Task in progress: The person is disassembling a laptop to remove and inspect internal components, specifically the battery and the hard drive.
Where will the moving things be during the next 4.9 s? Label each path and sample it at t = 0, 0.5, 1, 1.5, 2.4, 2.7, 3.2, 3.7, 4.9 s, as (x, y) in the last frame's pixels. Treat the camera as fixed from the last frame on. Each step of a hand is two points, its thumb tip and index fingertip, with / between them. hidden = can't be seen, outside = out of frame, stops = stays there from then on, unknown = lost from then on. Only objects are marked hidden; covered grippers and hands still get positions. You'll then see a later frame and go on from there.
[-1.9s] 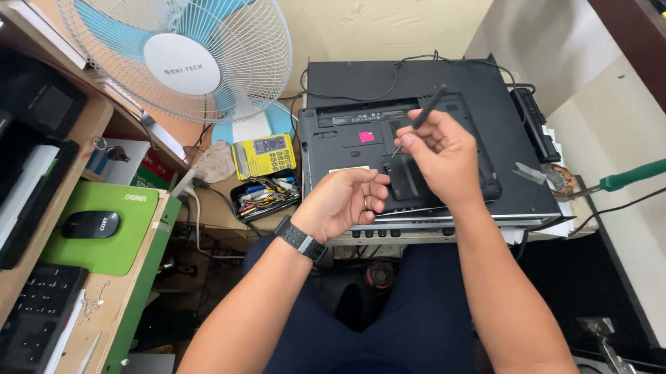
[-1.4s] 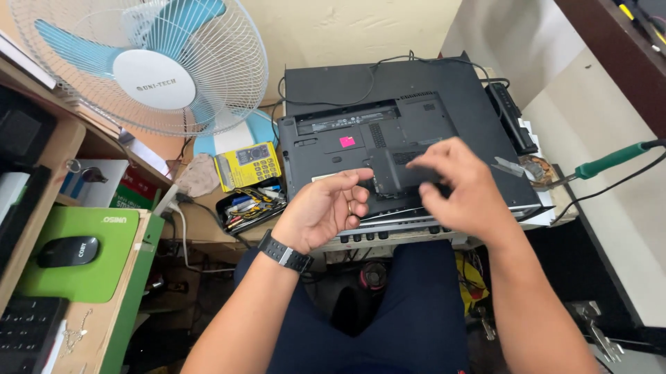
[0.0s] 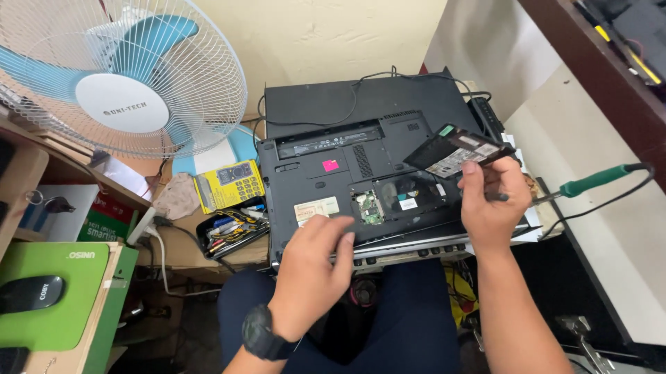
black precision screwdriver: (493, 196) (495, 172) (493, 178) (493, 179) (491, 179) (490, 177) stops
black hard drive cover panel: (458, 153) (450, 147) (450, 150) (448, 151) stops
left hand: (348, 238)/(353, 222) (359, 241)/(357, 215) (373, 237)/(360, 208) (371, 236)/(363, 214) (371, 234)/(365, 205) (352, 211)/(347, 207) (359, 209)/(350, 211) (357, 201)/(350, 210) (365, 211)/(362, 218)
right hand: (471, 163)/(474, 165) (465, 151)/(467, 154) (464, 154)/(467, 160) stops

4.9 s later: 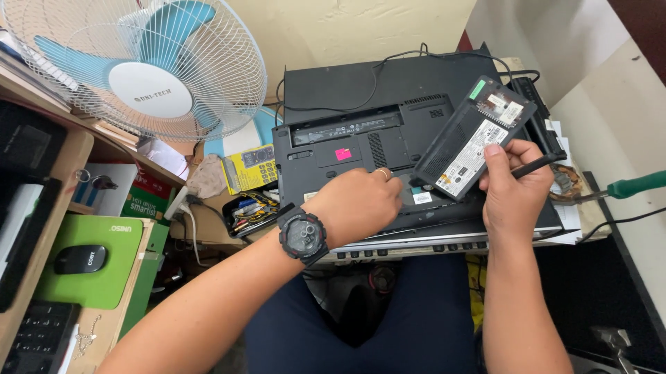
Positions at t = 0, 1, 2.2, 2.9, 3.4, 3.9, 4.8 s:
left hand: (381, 203)/(378, 211) (362, 193)/(373, 201) (356, 180)/(376, 178) (361, 181)/(377, 177) (363, 183)/(379, 178) (366, 181)/(377, 181) (370, 181)/(377, 181)

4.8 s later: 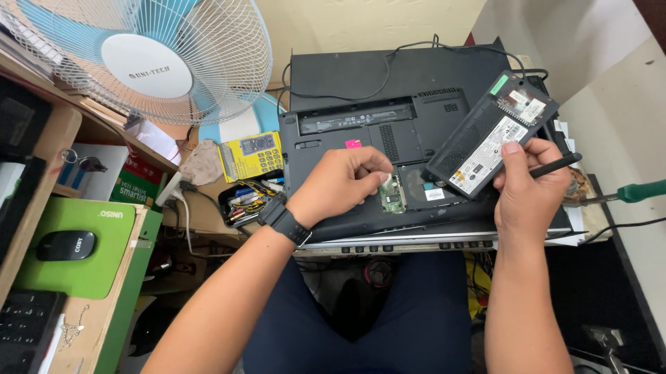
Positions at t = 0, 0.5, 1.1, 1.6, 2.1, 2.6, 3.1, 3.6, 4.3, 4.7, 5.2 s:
black precision screwdriver: (543, 169) (543, 170) (541, 172) (543, 171) (543, 171) (542, 171) (537, 171) (543, 172) (470, 203) (410, 230) (430, 213)
black hard drive cover panel: (490, 135) (490, 135) (490, 138) (488, 138) (489, 138) (489, 139) (485, 139) (489, 138) (419, 160) (361, 175) (379, 175)
left hand: (382, 177)/(389, 177) (376, 178)/(392, 174) (378, 180)/(393, 173) (377, 183)/(388, 177) (379, 185)/(391, 181) (386, 190)/(394, 180) (387, 196)/(391, 190) (388, 195)/(390, 187) (385, 189)/(368, 129) (382, 196)/(334, 120) (393, 209)/(363, 129)
right hand: (510, 143)/(513, 151) (510, 143)/(512, 151) (511, 147)/(516, 145) (506, 146)/(510, 148) (508, 147)/(511, 148) (508, 147)/(510, 148) (507, 149)/(510, 146) (513, 145)/(513, 144) (451, 164)/(454, 166) (383, 196)/(378, 191) (420, 245)/(404, 178)

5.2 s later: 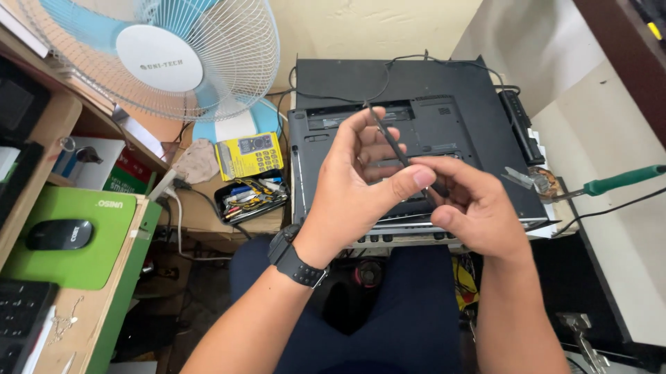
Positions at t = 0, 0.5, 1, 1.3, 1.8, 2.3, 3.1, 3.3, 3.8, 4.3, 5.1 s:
black precision screwdriver: (441, 190) (461, 213) (476, 232) (494, 202) (477, 208) (480, 211) (490, 205) (492, 208) (483, 215) hidden hidden
black hard drive cover panel: (400, 154) (418, 167) (335, 169) (347, 153) (334, 163) (332, 165) (309, 138) (313, 138) (384, 185) (394, 222) (462, 180)
left hand: (421, 175)/(386, 114) (386, 178)/(387, 158) (315, 180)/(303, 183) (328, 167)/(316, 169) (319, 173)/(309, 173) (318, 175)/(309, 172) (307, 162)/(300, 164) (311, 163)/(308, 163) (351, 186)/(350, 180) (373, 212)/(370, 204) (367, 198)/(369, 181)
right hand: (435, 215)/(415, 163) (473, 168)/(407, 179) (450, 221)/(431, 216) (497, 204)/(477, 171) (492, 207)/(470, 175) (496, 210)/(471, 185) (495, 196)/(473, 180) (490, 199)/(469, 184) (449, 205)/(460, 176) (437, 229)/(433, 201) (503, 195)/(512, 168)

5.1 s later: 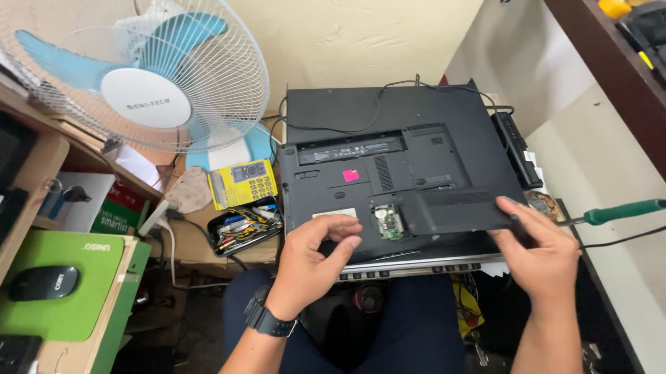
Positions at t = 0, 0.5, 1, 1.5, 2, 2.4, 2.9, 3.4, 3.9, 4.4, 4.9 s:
black precision screwdriver: hidden hidden hidden hidden hidden hidden hidden hidden hidden (485, 239) (498, 242)
black hard drive cover panel: (454, 212) (430, 211) stops
left hand: (355, 240)/(357, 222) (357, 240)/(359, 225) (364, 227)/(366, 215) (386, 193)/(379, 149) (380, 186)/(379, 155) (356, 154)/(363, 136) (332, 141)/(342, 133) (323, 136)/(332, 124) (338, 140)/(345, 128) (388, 250)/(386, 204) (393, 240)/(401, 227)
right hand: (497, 227)/(504, 200) (473, 225)/(477, 195) (465, 236)/(470, 202) (504, 201)/(496, 179) (458, 236)/(458, 203) (463, 233)/(463, 211) (461, 232)/(467, 212) (461, 231)/(468, 210) (456, 227)/(463, 212) (458, 231)/(465, 217) (475, 236)/(478, 221)

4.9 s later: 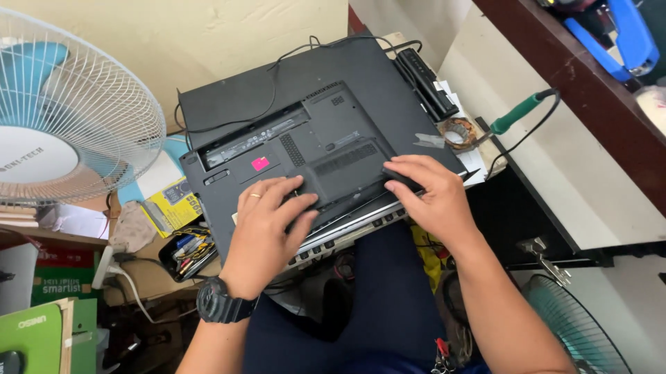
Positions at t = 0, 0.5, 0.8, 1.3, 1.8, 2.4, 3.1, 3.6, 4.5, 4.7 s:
black precision screwdriver: (408, 182) (435, 166) (451, 173) (390, 198) (387, 195) (393, 200) stops
black hard drive cover panel: (343, 172) (323, 154) (334, 150) (295, 149) (278, 149) (254, 189) (265, 194) stops
left hand: (311, 213)/(315, 199) (302, 183)/(312, 174) (310, 171)/(318, 162) (229, 166)/(234, 158) (220, 185)/(224, 184) (197, 205)/(206, 210) (208, 209)/(211, 205) (213, 210)/(215, 206) (344, 199)/(346, 181) (343, 172)/(376, 153)
right hand: (387, 183)/(384, 168) (420, 166)/(417, 155) (427, 171)/(425, 162) (389, 197)/(379, 176) (372, 202)/(379, 173) (369, 203)/(389, 176) (371, 200)/(381, 173) (371, 204)/(388, 179) (371, 200)/(380, 173) (370, 204)/(390, 179)

